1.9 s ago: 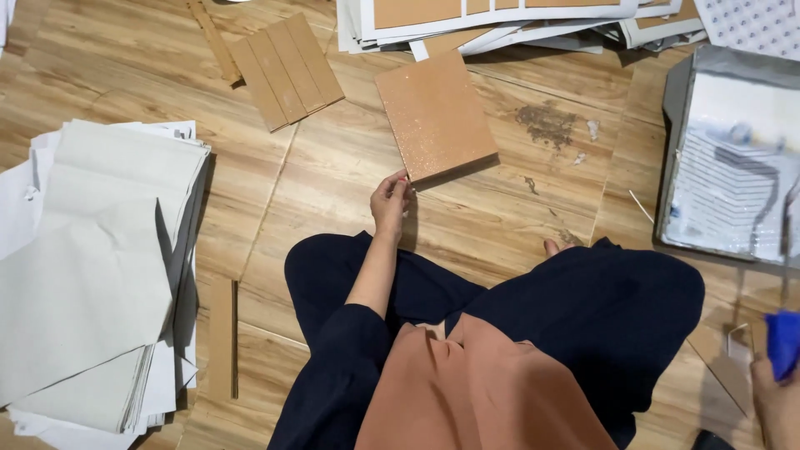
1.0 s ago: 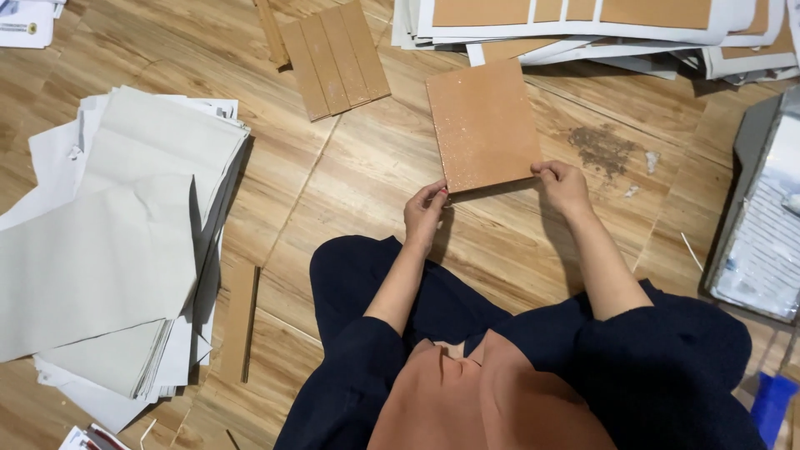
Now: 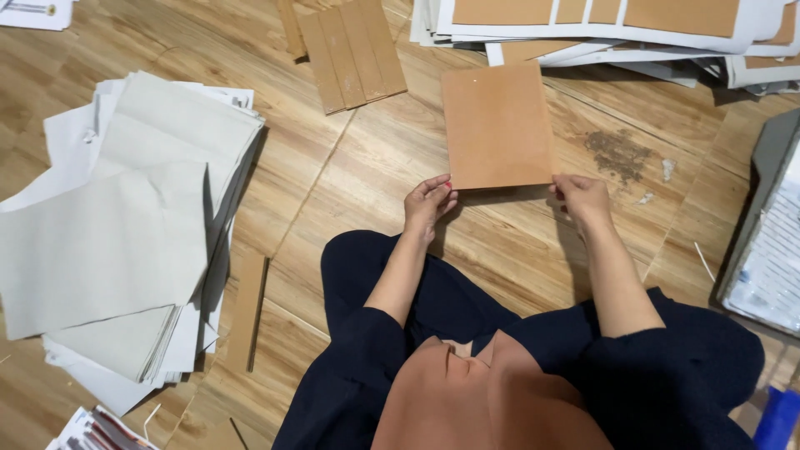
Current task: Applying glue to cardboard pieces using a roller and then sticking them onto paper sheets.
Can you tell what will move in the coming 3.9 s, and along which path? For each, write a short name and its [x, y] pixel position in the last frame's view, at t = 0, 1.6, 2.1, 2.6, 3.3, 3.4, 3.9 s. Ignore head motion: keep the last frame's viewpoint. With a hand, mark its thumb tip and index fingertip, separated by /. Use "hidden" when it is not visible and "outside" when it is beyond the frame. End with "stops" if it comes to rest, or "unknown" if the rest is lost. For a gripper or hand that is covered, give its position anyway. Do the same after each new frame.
brown cardboard panel: [498, 125] [344, 168] [345, 167] [342, 167] [277, 166] stops
narrow cardboard strip bundle: [248, 312] [248, 312] [248, 312] [209, 338] [161, 436] [145, 427] hidden
pile of grey-white paper sheets: [131, 238] [128, 222] [93, 215] [101, 215] stops
left hand: [449, 187]/[447, 176] [188, 256]/[213, 242] [150, 236]/[157, 239] [224, 339]/[201, 345] [179, 423]/outside [185, 403]/[138, 438] [385, 194]/[365, 168]
right hand: [556, 179]/[553, 181] [417, 190]/[415, 192] [409, 203]/[411, 195] [402, 206]/[406, 195] [353, 180]/[353, 173] [361, 183]/[361, 177] [779, 269]/[780, 256]

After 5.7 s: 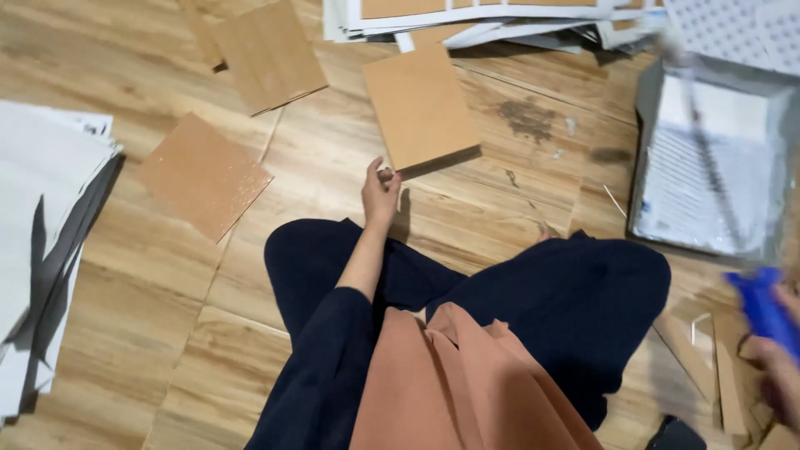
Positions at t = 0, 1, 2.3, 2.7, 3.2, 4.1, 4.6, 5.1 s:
glue roller with blue handle: [721, 200] [479, 171] [470, 117] [499, 178] [481, 189] [427, 116] [455, 190] [491, 208]
left hand: [395, 176]/[378, 159] [392, 166]/[386, 159] [391, 172]/[385, 160] [391, 170]/[386, 160] [391, 171]/[386, 161] [381, 176]/[379, 167] [351, 174]/[358, 165] [350, 173]/[357, 166]
right hand: [721, 330]/[741, 278] [533, 275]/[528, 231] [508, 207]/[501, 173] [549, 285]/[544, 244] [529, 296]/[524, 251] [469, 208]/[468, 172] [512, 287]/[500, 249] [551, 324]/[548, 281]

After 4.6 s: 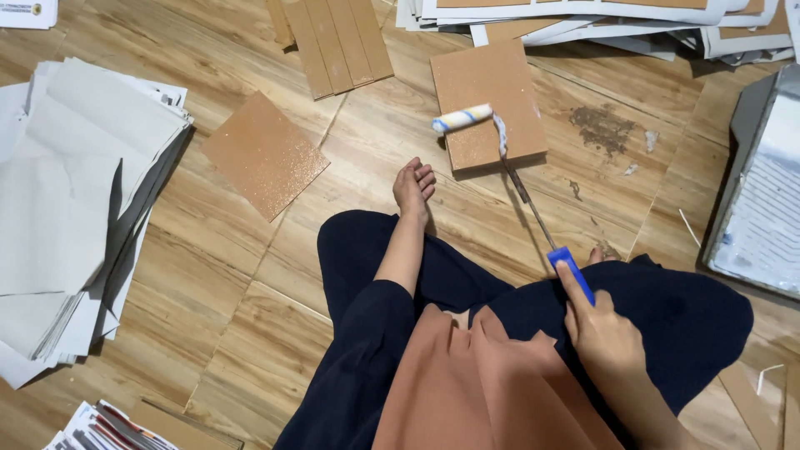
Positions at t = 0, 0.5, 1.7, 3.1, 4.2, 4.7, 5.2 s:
glue roller with blue handle: [528, 204] [564, 227] [587, 201] [799, 280] stops
brown cardboard panel: [489, 104] [489, 104] [489, 104] [483, 103] [233, 197] [217, 268] [217, 268]
left hand: [410, 169]/[418, 160] [410, 168]/[417, 161] [437, 166]/[436, 154] [449, 161]/[438, 152] [233, 279]/[219, 268] [214, 337]/[194, 331] [429, 182]/[418, 149]
right hand: [574, 311]/[567, 270] [615, 359]/[618, 313] [627, 314]/[632, 268] [539, 138]/[539, 134] [305, 192]/[310, 195] [270, 232]/[278, 217] [793, 262]/outside

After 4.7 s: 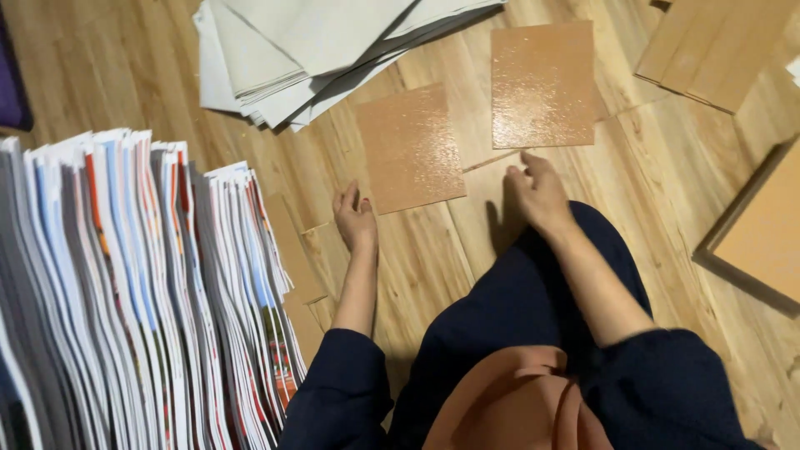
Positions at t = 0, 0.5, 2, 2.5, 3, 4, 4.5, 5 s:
glue roller with blue handle: outside outside outside outside outside [767, 402] outside outside
left hand: [369, 199]/[359, 182] [711, 251]/[738, 214] [720, 251]/[744, 227] [700, 236]/[712, 216] [709, 241]/[715, 221] [710, 241]/[715, 222] [698, 241]/[706, 218] [696, 242]/[702, 219]
right hand: [517, 166]/[525, 155] outside outside outside outside outside outside outside

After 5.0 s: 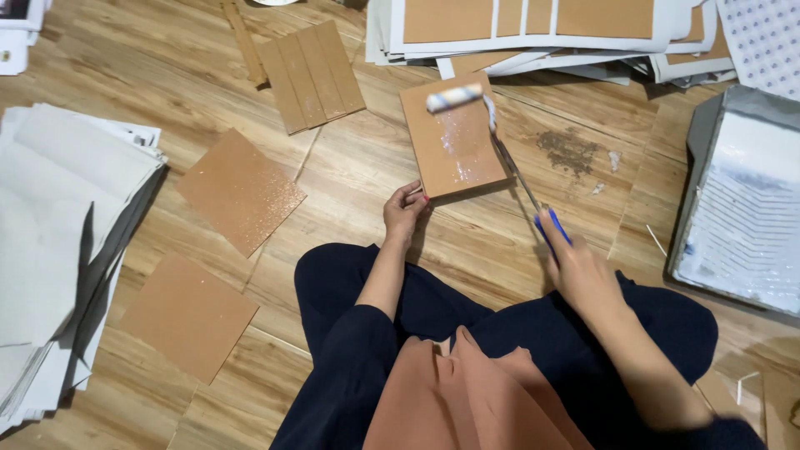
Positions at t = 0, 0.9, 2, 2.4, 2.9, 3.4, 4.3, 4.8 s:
glue roller with blue handle: [512, 169] [421, 158] [479, 315] [523, 335] [525, 296] [560, 269] [518, 139] [413, 243]
left hand: [426, 199]/[417, 182] [425, 197]/[420, 189] [376, 202]/[376, 193] [371, 203]/[370, 194] [408, 200]/[406, 190] [411, 198]/[409, 188] [419, 202]/[415, 189] [422, 202]/[417, 189]
right hand: [552, 261]/[542, 220] [506, 235]/[506, 193] [566, 367]/[549, 314] [596, 404]/[591, 347] [581, 368]/[575, 320] [609, 372]/[608, 317] [549, 228]/[544, 190] [532, 265]/[527, 222]

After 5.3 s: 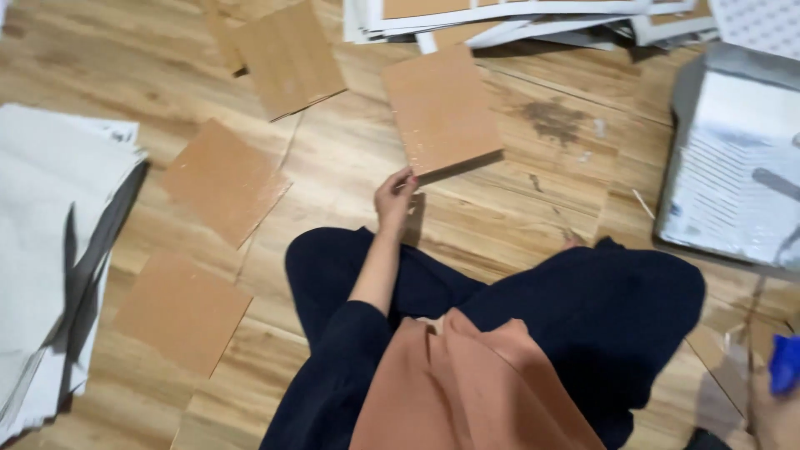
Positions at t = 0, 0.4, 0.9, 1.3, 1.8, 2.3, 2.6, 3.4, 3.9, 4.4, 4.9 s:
glue roller with blue handle: [788, 288] [775, 268] [763, 217] [763, 217] [763, 217] [763, 217] [763, 217] outside outside outside [494, 164]
brown cardboard panel: [441, 110] [442, 111] [440, 109] [439, 105] [440, 104] [469, 106] [572, 107] [603, 128] stops
left hand: [415, 179]/[410, 168] [412, 182]/[410, 170] [412, 180]/[408, 169] [409, 179]/[406, 167] [404, 173]/[401, 164] [420, 173]/[416, 162] [509, 165]/[508, 150] [435, 178]/[409, 150] [424, 181]/[407, 162] [415, 175]/[407, 168] [416, 176]/[410, 176]
right hand: [763, 370]/[785, 347] [732, 322]/[772, 335] [500, 141]/[497, 142] [497, 141]/[493, 152] [502, 141]/[498, 155] [528, 145]/[525, 158] [621, 161]/[620, 174] [728, 350]/[751, 351] [739, 301]/[766, 280] [796, 354]/outside [560, 287]/[560, 245]

